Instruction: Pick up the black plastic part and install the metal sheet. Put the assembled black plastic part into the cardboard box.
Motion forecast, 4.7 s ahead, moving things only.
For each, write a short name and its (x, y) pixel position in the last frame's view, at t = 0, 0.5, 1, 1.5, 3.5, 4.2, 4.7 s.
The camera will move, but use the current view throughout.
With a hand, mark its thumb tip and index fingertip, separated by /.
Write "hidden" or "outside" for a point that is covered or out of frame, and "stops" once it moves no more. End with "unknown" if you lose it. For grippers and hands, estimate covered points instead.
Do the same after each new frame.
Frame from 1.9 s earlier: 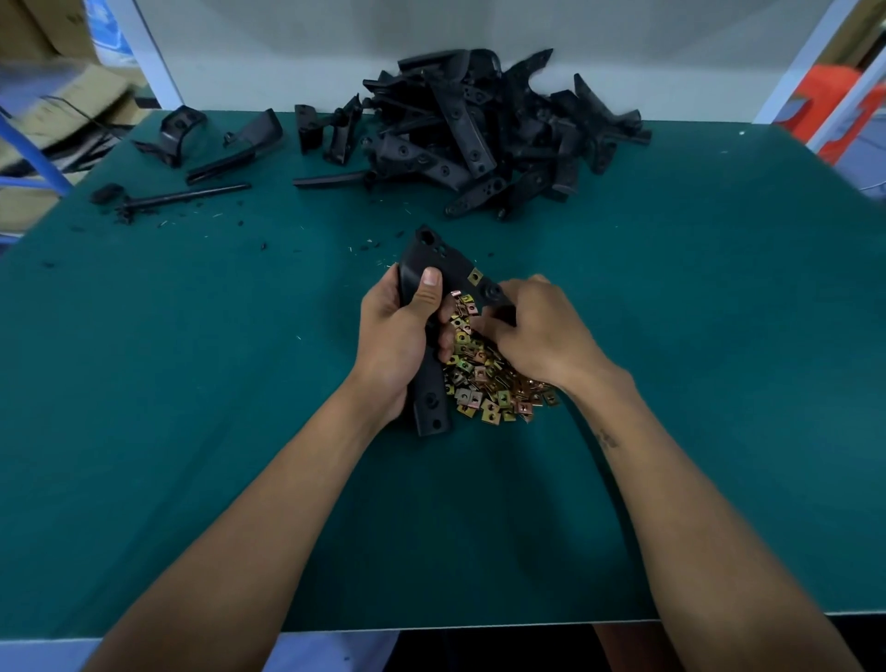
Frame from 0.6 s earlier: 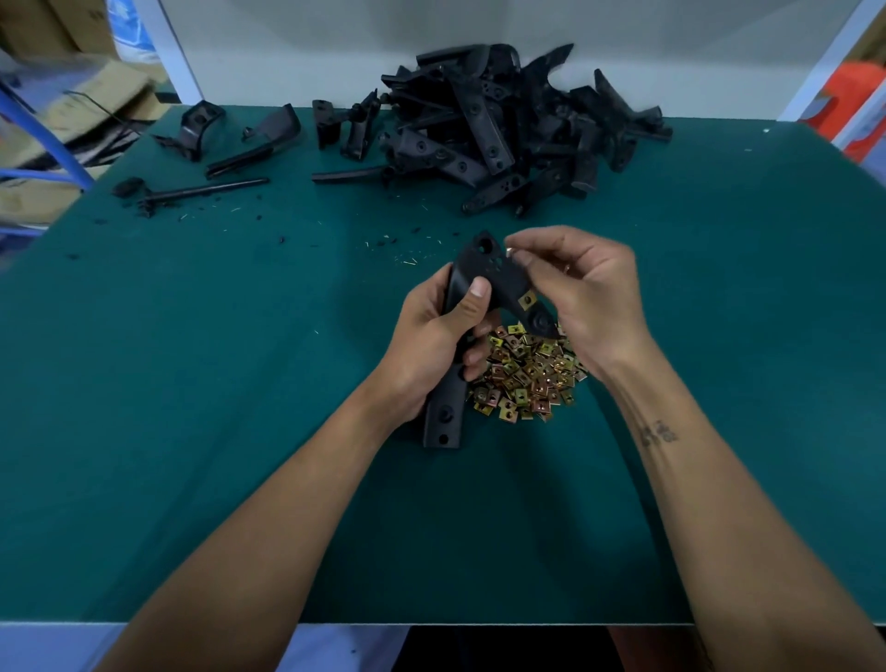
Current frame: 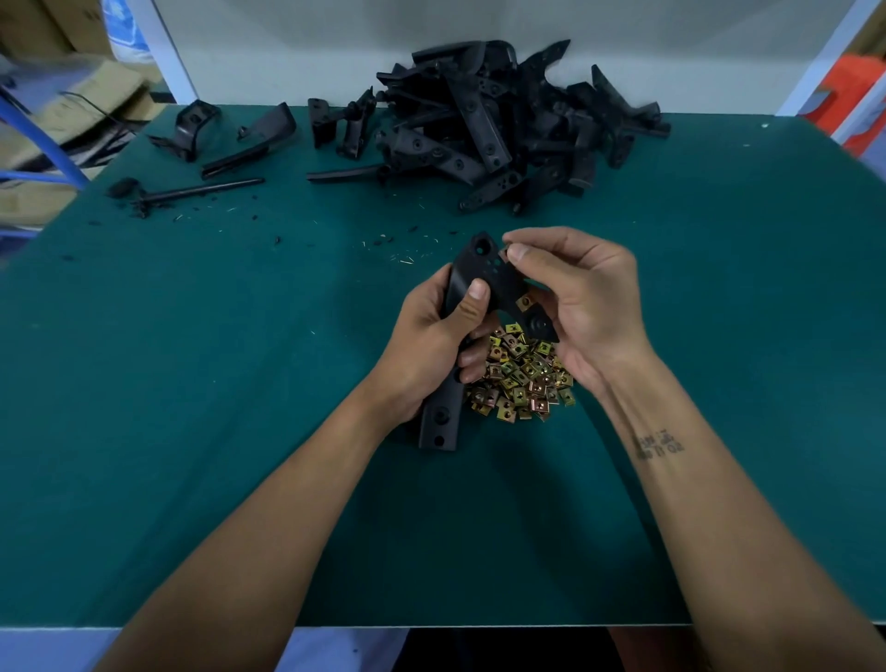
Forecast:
black plastic angled bracket: (493, 190) (493, 190) (493, 190) (493, 190) (493, 190) (493, 190) (469, 195)
small brass metal clip: (504, 254) (500, 255) (488, 264) (471, 258) hidden hidden hidden
left hand: (486, 282)/(493, 291) (487, 283)/(488, 297) (483, 286)/(485, 298) (468, 274)/(474, 294) (844, 381)/(863, 372) (399, 254)/(420, 252) (412, 259)/(433, 255)
right hand: (509, 253)/(509, 245) (503, 255)/(512, 259) (496, 258)/(505, 272) (501, 246)/(475, 255) outside (493, 225)/(483, 199) (482, 220)/(468, 205)

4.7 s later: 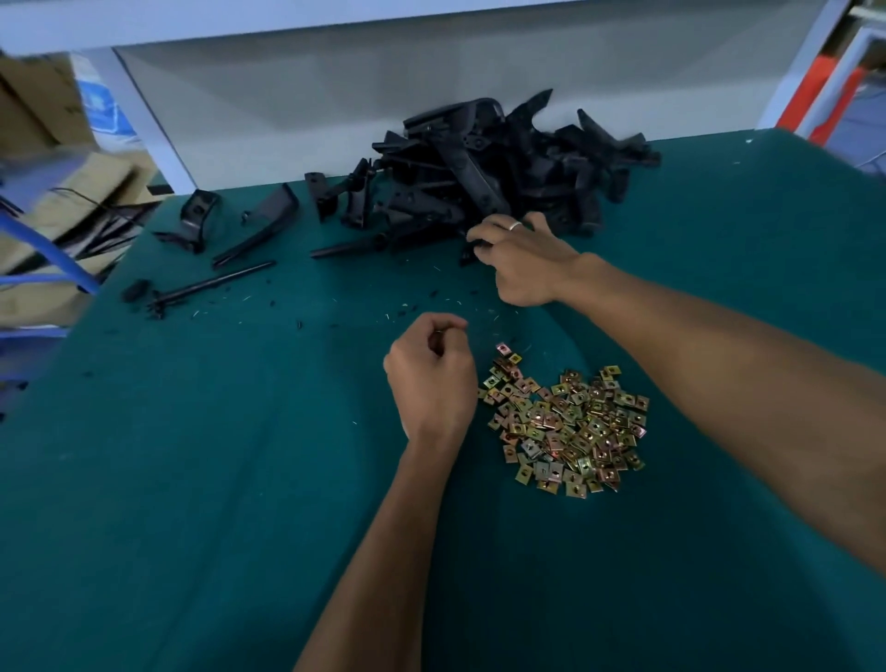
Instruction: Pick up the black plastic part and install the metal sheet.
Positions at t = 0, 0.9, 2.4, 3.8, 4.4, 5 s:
black plastic angled bracket: (478, 247) (461, 264) (497, 305) (472, 331) (472, 326) (477, 322)
left hand: (446, 333)/(469, 327) (443, 334)/(465, 326) (496, 323)/(498, 295) (505, 353)/(487, 332) (500, 349)/(477, 325) (504, 348)/(478, 314)
right hand: (501, 275)/(482, 260) (501, 275)/(514, 265) (587, 323)/(609, 277) (570, 359)/(562, 363) (559, 344)/(559, 336) (568, 352)/(575, 314)

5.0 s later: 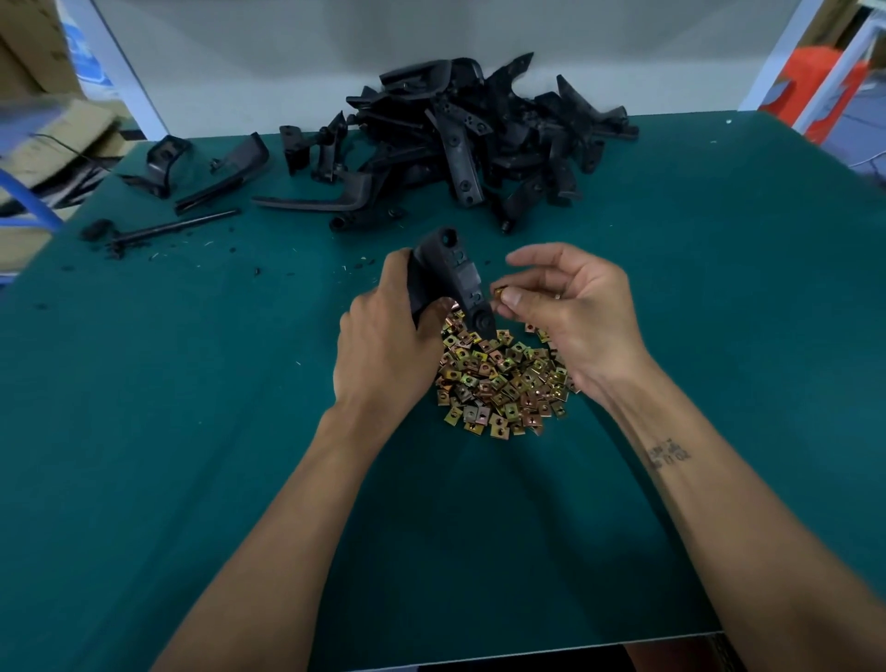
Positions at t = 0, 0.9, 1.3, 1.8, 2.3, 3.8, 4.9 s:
black plastic angled bracket: (431, 277) (447, 275) (447, 271) (443, 269) (440, 267) (436, 267) (465, 282)
small brass metal clip: (497, 292) (504, 292) (503, 292) (500, 296) (497, 293) (485, 292) (507, 317)
left hand: (442, 295)/(419, 260) (457, 298)/(435, 261) (455, 297)/(433, 257) (452, 295)/(428, 258) (451, 293)/(428, 257) (452, 293)/(427, 265) (470, 307)/(456, 264)
right hand: (502, 301)/(510, 263) (512, 287)/(520, 279) (510, 286)/(523, 280) (505, 290)/(520, 285) (506, 289)/(522, 283) (523, 321)/(520, 324) (511, 279)/(525, 266)

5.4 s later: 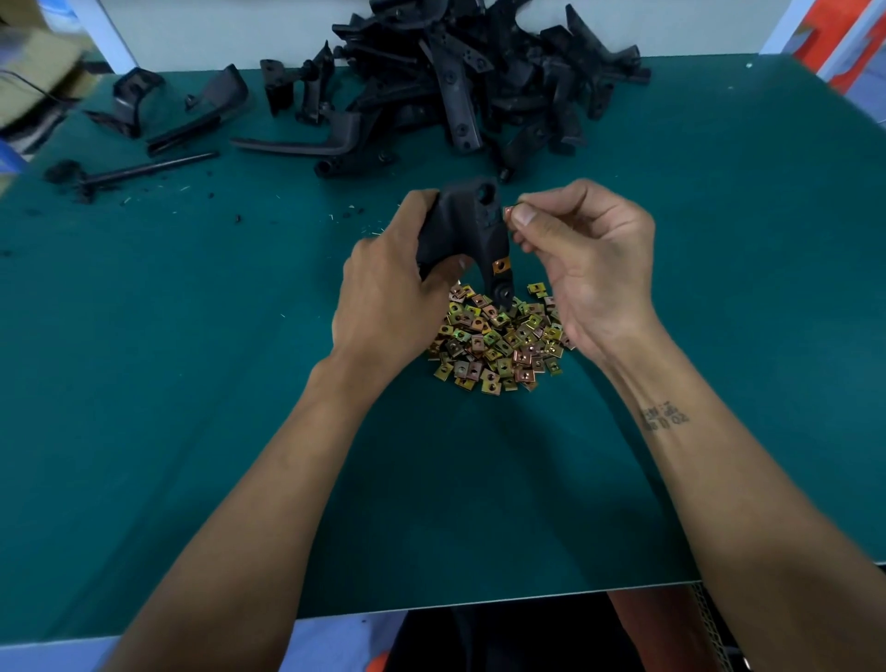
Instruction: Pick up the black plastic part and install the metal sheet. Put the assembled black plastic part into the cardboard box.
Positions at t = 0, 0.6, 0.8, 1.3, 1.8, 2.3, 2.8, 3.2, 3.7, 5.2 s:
black plastic angled bracket: (454, 226) (456, 226) (455, 225) (459, 228) (455, 226) (456, 225) (440, 219) (429, 215) (538, 215) hidden
small brass metal clip: (501, 265) (502, 267) (501, 265) (505, 269) (501, 266) (502, 269) (491, 257) (478, 244) (593, 181) hidden
small brass metal clip: (508, 213) (511, 210) (506, 213) (512, 210) (503, 211) (502, 216) (482, 206) (458, 196) (548, 147) hidden
left hand: (462, 257)/(445, 208) (463, 257)/(447, 211) (463, 256)/(447, 210) (467, 258)/(453, 210) (463, 254)/(446, 207) (463, 253)/(449, 194) (453, 250)/(438, 196) (446, 244)/(426, 212) (522, 221)/(549, 219) outside
right hand: (509, 223)/(524, 212) (513, 220)/(528, 211) (510, 220)/(522, 211) (512, 221)/(527, 213) (506, 218)/(517, 208) (508, 225)/(514, 219) (537, 215)/(489, 206) (525, 199)/(468, 191) (529, 314)/(543, 275) outside

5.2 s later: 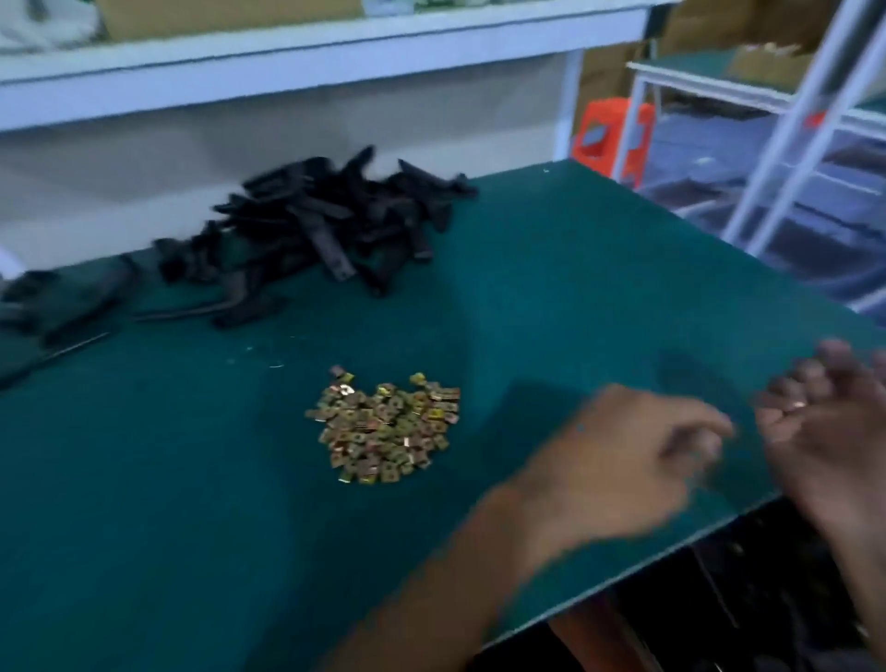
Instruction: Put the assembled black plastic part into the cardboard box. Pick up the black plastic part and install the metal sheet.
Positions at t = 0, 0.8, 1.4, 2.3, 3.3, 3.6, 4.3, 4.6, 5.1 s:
black plastic angled bracket: hidden (378, 261) (306, 357) (240, 368) (284, 373) (286, 371) (299, 377) (307, 377) (307, 377)
left hand: (696, 431)/(719, 430) (252, 379)/(270, 368) (245, 355)/(249, 326) (255, 362)/(242, 394) (308, 371)/(277, 390) (308, 371)/(282, 388) (318, 378)/(290, 394) stops
right hand: (818, 351)/(801, 323) (373, 269)/(377, 271) (332, 366)/(321, 376) (379, 329)/(367, 341) (342, 379)/(350, 374) (351, 369)/(348, 376) (342, 338)/(337, 319) (334, 342)/(338, 329) (349, 344)/(332, 332)

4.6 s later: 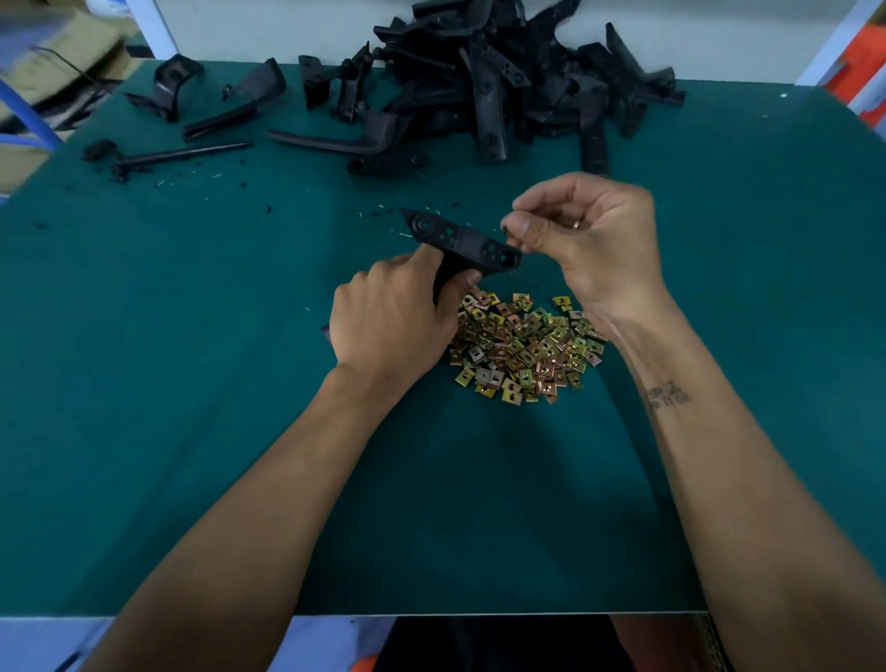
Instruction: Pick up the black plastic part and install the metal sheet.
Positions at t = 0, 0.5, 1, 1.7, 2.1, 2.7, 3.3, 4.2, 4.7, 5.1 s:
black plastic angled bracket: (455, 258) (456, 258) (460, 258) (466, 263) (470, 264) (450, 245) (423, 226) (450, 249) (469, 259) (475, 260)
small brass metal clip: (505, 226) (511, 226) (512, 227) (512, 245) (507, 263) (485, 241) (453, 206) (486, 238) (509, 257) (515, 264)
small brass metal clip: hidden hidden hidden hidden hidden hidden hidden (515, 218) (514, 212) (499, 204)
left hand: (471, 266)/(431, 274) (473, 266)/(434, 273) (476, 272)/(436, 275) (482, 271)/(440, 278) (482, 271)/(445, 272) (463, 252)/(426, 267) (443, 233)/(412, 252) (467, 259)/(432, 267) (483, 271)/(445, 280) (488, 277)/(454, 275)
right hand: (504, 226)/(518, 211) (516, 235)/(510, 213) (514, 233)/(512, 179) (514, 247)/(501, 212) (509, 260)/(492, 233) (528, 240)/(510, 183) (469, 268)/(460, 258) (517, 230)/(514, 215) (520, 207)/(501, 190) (496, 216)/(495, 199)

